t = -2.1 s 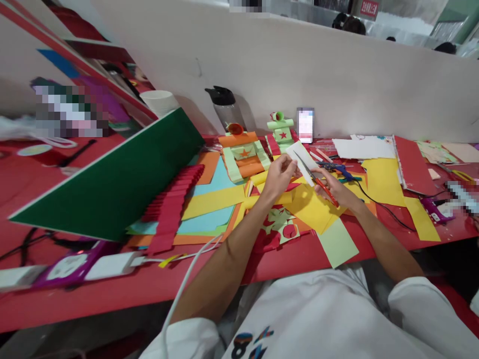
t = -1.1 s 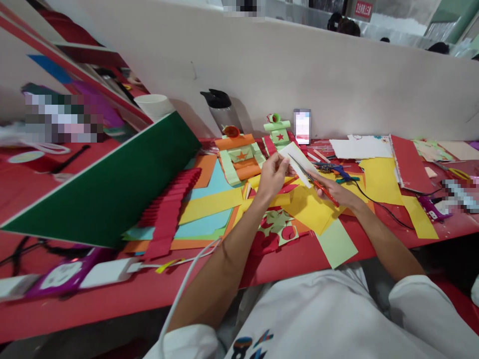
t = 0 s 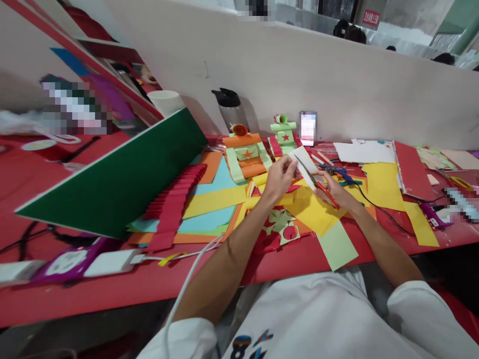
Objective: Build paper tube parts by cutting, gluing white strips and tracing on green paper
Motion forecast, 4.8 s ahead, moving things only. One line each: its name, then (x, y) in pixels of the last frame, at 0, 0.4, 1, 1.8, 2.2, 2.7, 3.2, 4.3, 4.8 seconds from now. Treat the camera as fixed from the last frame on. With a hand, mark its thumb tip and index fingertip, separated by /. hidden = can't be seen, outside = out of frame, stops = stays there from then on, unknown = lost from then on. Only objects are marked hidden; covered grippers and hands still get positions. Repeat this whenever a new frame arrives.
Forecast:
right hand: (311, 192)/(309, 177) (312, 187)/(312, 180) (313, 188)/(312, 182) (308, 188)/(307, 184) (305, 190)/(308, 186) (305, 189)/(307, 187) (305, 191)/(305, 186) (303, 188)/(304, 187) (302, 188)/(306, 190)

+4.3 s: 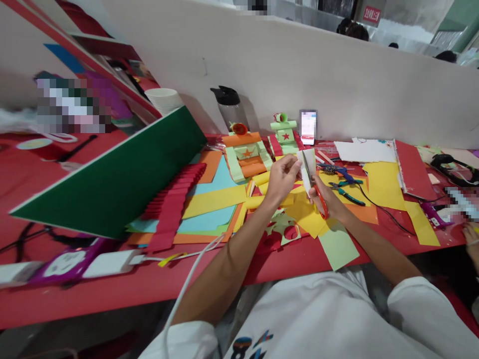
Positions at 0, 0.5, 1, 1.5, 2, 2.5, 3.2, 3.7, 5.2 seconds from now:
red-handled scissors: (314, 186) (314, 186) (314, 186) (314, 186) (317, 183) (330, 171) (323, 208) stops
wide white paper strip: (308, 167) (309, 166) (310, 168) (310, 169) (312, 170) (304, 173) (295, 177) (316, 161) (339, 152)
narrow white paper offcut: hidden hidden hidden hidden hidden hidden (276, 157) (294, 181) (314, 188)
yellow paper tube: (261, 178) (261, 178) (261, 178) (261, 178) (261, 178) (261, 178) (261, 178) (261, 178) (302, 156)
left hand: (306, 159)/(299, 170) (305, 159)/(299, 170) (308, 161)/(300, 172) (309, 163)/(300, 174) (312, 167)/(303, 176) unknown
right hand: (304, 187)/(305, 186) (303, 188)/(307, 189) (304, 187)/(307, 188) (304, 186)/(307, 188) (308, 182)/(309, 186) (320, 179)/(323, 177) (302, 190)/(305, 182) (318, 164)/(315, 166) (349, 153)/(352, 150)

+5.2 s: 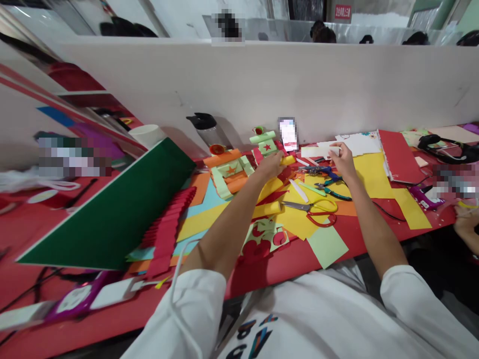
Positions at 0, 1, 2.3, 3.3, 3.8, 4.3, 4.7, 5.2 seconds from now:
wide white paper strip: (319, 152) (307, 168) (306, 167) (302, 159) (281, 163) (273, 175) (275, 175) (277, 185)
blue hot glue gun: (322, 171) (322, 171) (322, 171) (322, 171) (322, 171) (322, 171) (317, 167) (320, 147)
yellow paper tube: (285, 162) (278, 182) (282, 174) (269, 169) (258, 169) stops
left hand: (285, 166)/(284, 159) (288, 190)/(288, 172) (274, 183)/(277, 173) (261, 176)/(265, 160) (280, 168)/(271, 158) (271, 174)/(269, 173) (275, 168)/(273, 175) (278, 178)/(275, 172)
right hand: (328, 150)/(331, 147) (311, 164)/(308, 162) (310, 164)/(309, 158) (320, 158)/(319, 155) (299, 169)/(306, 165) (328, 166)/(334, 166) (327, 168)/(335, 176) (327, 155)/(332, 157)

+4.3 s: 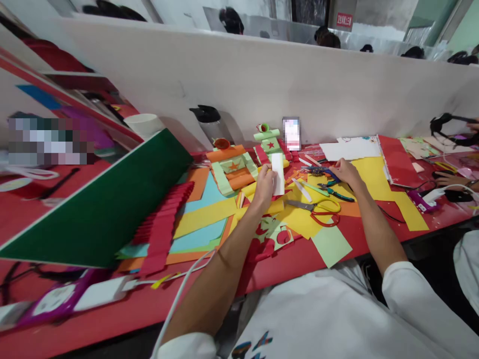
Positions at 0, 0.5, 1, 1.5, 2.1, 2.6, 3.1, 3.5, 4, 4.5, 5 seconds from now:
wide white paper strip: (278, 174) (280, 174) (281, 184) (282, 181) (290, 180) stops
blue hot glue gun: (321, 171) (323, 168) (330, 148) (331, 144) (327, 156) (322, 158) (322, 159) (322, 159) (324, 159) (324, 158) (322, 162)
left hand: (276, 173)/(274, 172) (280, 166)/(278, 174) (283, 176)/(279, 171) (281, 173)/(279, 171) (292, 173)/(284, 174) stops
right hand: (330, 168)/(335, 168) (329, 170)/(336, 178) (332, 157)/(336, 158) (333, 158)/(335, 159) (323, 157)/(325, 168) (317, 159)/(323, 171) (316, 160)/(325, 171) (316, 162)/(325, 172) (317, 161)/(326, 171) (318, 161)/(327, 170) (316, 164)/(327, 173)

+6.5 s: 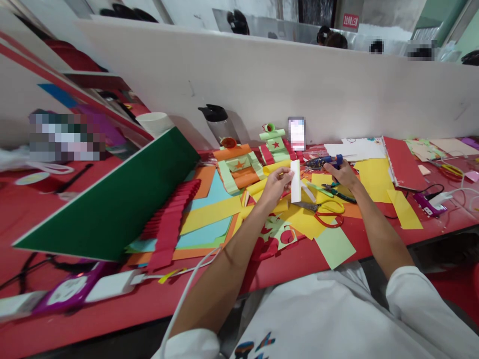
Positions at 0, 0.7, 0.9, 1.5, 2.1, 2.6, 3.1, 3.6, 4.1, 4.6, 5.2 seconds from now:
right hand: (321, 164)/(330, 173) (319, 167)/(332, 175) (320, 164)/(333, 173) (318, 169)/(330, 176) (318, 167)/(327, 175) (318, 169)/(329, 175) (317, 172)/(330, 178) (318, 168)/(326, 176) (317, 171)/(328, 177) stops

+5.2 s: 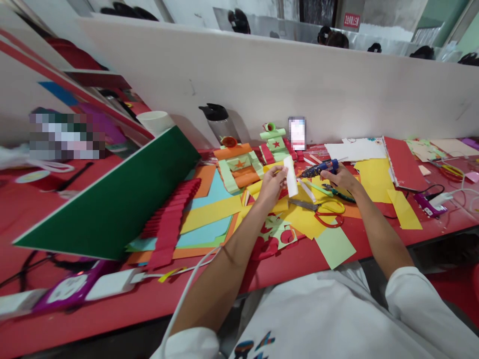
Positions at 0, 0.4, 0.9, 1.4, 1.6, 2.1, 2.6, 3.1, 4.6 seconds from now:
wide white paper strip: (290, 177) (290, 176) (290, 176) (289, 175) (289, 175) (288, 175) (288, 175) (288, 168) (299, 188)
blue hot glue gun: (322, 168) (322, 168) (321, 169) (321, 169) (320, 169) (320, 170) (321, 171) (333, 153) (328, 156)
left hand: (291, 167)/(286, 170) (291, 167)/(286, 171) (291, 167)/(285, 171) (290, 166)/(284, 170) (290, 166)/(284, 170) (289, 166)/(284, 170) (289, 165)/(283, 170) (285, 162)/(278, 168) (305, 191)/(302, 172)
right hand: (317, 173)/(325, 178) (317, 172)/(329, 179) (317, 174)/(328, 180) (317, 174)/(325, 180) (317, 175)/(326, 180) (317, 176)/(327, 180) (316, 177)/(325, 182) (328, 158)/(328, 165) (312, 172)/(318, 169)

